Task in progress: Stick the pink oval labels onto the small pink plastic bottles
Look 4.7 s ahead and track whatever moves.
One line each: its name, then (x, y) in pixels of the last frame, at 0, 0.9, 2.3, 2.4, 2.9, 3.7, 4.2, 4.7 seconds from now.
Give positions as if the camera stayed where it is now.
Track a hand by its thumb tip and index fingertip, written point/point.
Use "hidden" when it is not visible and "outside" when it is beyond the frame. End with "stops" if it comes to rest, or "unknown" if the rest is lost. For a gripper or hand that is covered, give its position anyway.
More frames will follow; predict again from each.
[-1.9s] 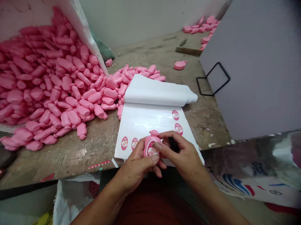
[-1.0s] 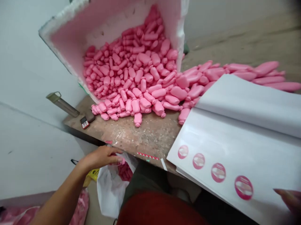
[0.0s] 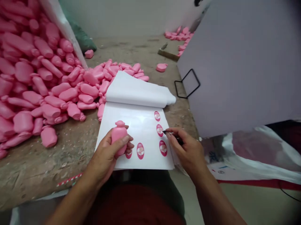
small pink plastic bottle: (119, 138) (162, 138) (146, 132) (144, 138) (140, 142) stops
pink oval label: (160, 130) (160, 130) (166, 142) (156, 147) (144, 146) stops
small black craft knife: (175, 136) (174, 129) (184, 138) (172, 139) (161, 138) (161, 139) (160, 137) (159, 138)
left hand: (131, 134)/(128, 129) (154, 142)/(162, 134) (154, 129)/(150, 123) (146, 128)/(148, 127) (130, 126)/(144, 127) (139, 131)/(146, 128) (146, 140)/(147, 128) (152, 146)/(147, 130)
right hand: (168, 134)/(164, 132) (170, 126)/(166, 127) (167, 136)/(169, 131) (159, 140)/(164, 128) (149, 137)/(154, 129) (148, 137)/(153, 129) (148, 136)/(153, 128) (148, 137)/(151, 127)

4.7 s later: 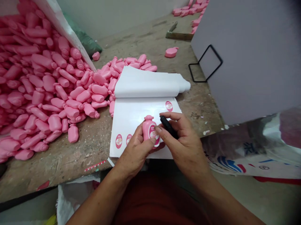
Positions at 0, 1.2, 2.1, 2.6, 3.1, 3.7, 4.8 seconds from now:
small pink plastic bottle: (150, 133) (145, 144) hidden hidden hidden hidden hidden
small pink plastic bottle: (73, 133) (73, 133) (130, 124) (168, 118) (170, 119) (170, 119) (169, 126)
pink oval label: (154, 135) (144, 146) hidden hidden hidden hidden hidden
small black craft knife: (168, 127) (166, 124) (187, 111) (186, 112) (185, 110) (185, 109) (177, 113)
left hand: (161, 135)/(156, 120) (150, 147)/(151, 135) unknown
right hand: (157, 126)/(159, 117) (151, 126)/(157, 126) (188, 110)/(181, 110) (182, 109)/(178, 110) (181, 107)/(177, 110) (179, 105)/(176, 108) (182, 112)/(176, 114)

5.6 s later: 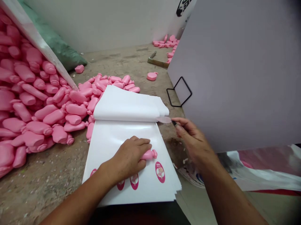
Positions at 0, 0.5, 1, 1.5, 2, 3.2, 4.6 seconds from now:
small pink plastic bottle: (148, 155) (116, 186) (113, 188) (117, 187) (117, 187) (116, 189) (116, 186)
pink oval label: (164, 119) (141, 159) (131, 205) (119, 198) (117, 205) (116, 201) (120, 192)
small black craft knife: (175, 124) (172, 168) (153, 191) (138, 186) (136, 187) (135, 185) (136, 179)
left hand: (141, 160)/(153, 150) (126, 188)/(132, 166) (117, 179)/(123, 164) (106, 165)/(122, 164) (108, 165)/(123, 164) (107, 167)/(122, 165) (120, 188)/(123, 161)
right hand: (173, 128)/(166, 123) (153, 168)/(150, 160) (130, 189)/(138, 195) (118, 189)/(129, 196) (116, 189)/(124, 196) (117, 189)/(124, 193) (118, 181)/(125, 184)

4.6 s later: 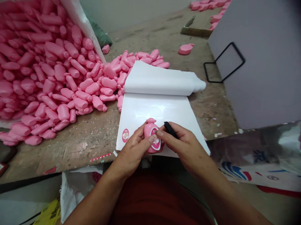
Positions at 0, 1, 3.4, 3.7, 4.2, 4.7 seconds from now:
small pink plastic bottle: (63, 112) (63, 112) hidden (152, 120) (181, 114) (184, 114)
small black craft knife: (171, 131) (171, 133) (172, 138) (195, 133) (207, 138) (207, 138)
left hand: (156, 134)/(156, 120) (167, 146)/(159, 131) unknown
right hand: (155, 130)/(159, 136) (154, 134)/(161, 129) (166, 135)/(162, 137) (191, 132)/(191, 133) (200, 133)/(196, 134) (198, 132)/(195, 136)

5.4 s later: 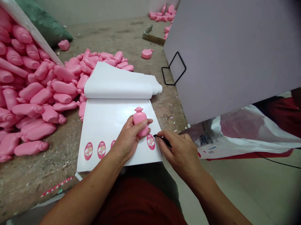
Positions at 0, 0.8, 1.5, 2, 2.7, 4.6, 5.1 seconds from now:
small pink plastic bottle: (141, 122) (151, 174) (150, 176) (149, 176) (149, 176) hidden (136, 177)
pink oval label: (151, 142) (151, 142) (151, 142) (151, 142) (151, 142) (176, 170) (159, 162)
small black craft knife: (164, 141) (165, 154) (157, 154) (157, 153) (158, 155) (245, 201) (206, 185)
left hand: (148, 120)/(145, 115) (144, 172)/(154, 168) (141, 173)/(150, 169) stops
right hand: (158, 136)/(157, 138) (164, 153)/(159, 151) (163, 156)/(156, 154) stops

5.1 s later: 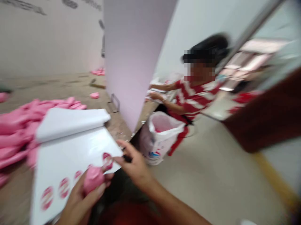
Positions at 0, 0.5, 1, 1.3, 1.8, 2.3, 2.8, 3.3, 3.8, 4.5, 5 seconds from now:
small pink plastic bottle: (94, 179) (92, 180) (81, 172) (81, 174) (82, 173) (82, 173) (82, 173) (81, 173) (84, 172) (85, 174) (83, 178)
pink oval label: (107, 161) (102, 160) (83, 174) (80, 176) (82, 175) (82, 176) (82, 176) (85, 174) (86, 173) (87, 176) (84, 180)
small black craft knife: (127, 158) (114, 152) (99, 160) (97, 162) (98, 162) (98, 161) (98, 162) (99, 161) (100, 160) (108, 165) (102, 159)
left hand: (102, 180)/(100, 170) (102, 180)/(101, 171) (69, 163)/(83, 158) (69, 165)/(83, 158) (70, 166)/(83, 159) (71, 165)/(84, 159) (71, 166)/(84, 159) (77, 166)/(85, 157) (88, 170)/(87, 157) (94, 177)/(89, 160) (91, 177)/(90, 164)
right hand: (111, 160)/(114, 146) (100, 155)/(104, 159) (83, 166)/(88, 173) (81, 169)/(84, 174) (82, 169)/(87, 172) (81, 168)/(87, 174) (82, 169)/(88, 173) (84, 167)/(88, 172) (85, 168)/(89, 170) (92, 168)/(96, 157) (88, 163)/(91, 167)

